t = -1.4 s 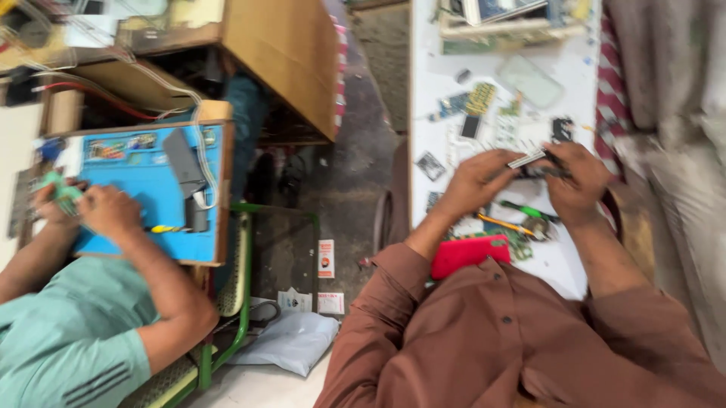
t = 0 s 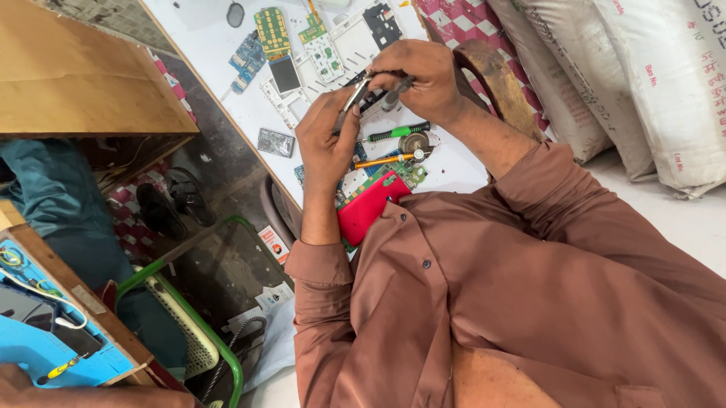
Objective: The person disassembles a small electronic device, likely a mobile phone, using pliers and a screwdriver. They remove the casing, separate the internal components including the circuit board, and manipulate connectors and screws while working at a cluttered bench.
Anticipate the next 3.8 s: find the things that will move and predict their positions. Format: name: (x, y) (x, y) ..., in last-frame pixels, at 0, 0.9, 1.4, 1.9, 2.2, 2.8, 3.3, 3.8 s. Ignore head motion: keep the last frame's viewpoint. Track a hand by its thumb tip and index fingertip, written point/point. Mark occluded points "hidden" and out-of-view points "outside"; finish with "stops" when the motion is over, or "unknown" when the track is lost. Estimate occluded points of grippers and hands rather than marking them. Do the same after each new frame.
small phone circuit board with screen: (355, 96) (336, 62) (332, 62) (324, 62) (318, 61) (307, 61) stops
thin black hand tool: (397, 91) (365, 59) (372, 45) (357, 46) (356, 49) (345, 51) (352, 49) (348, 59)
left hand: (354, 108)/(352, 88) (339, 72)/(336, 57) (331, 71)/(330, 58) (321, 69)/(323, 56) (320, 68)/(317, 54) (310, 68)/(308, 54) (318, 71)/(316, 58) (315, 68)/(309, 54)
right hand: (368, 85)/(373, 67) (383, 60)/(357, 57) (385, 50)/(350, 47) (381, 50)/(354, 45) (378, 50)/(352, 49) (374, 55)/(349, 48) (375, 59)/(349, 50) (370, 67)/(348, 56)

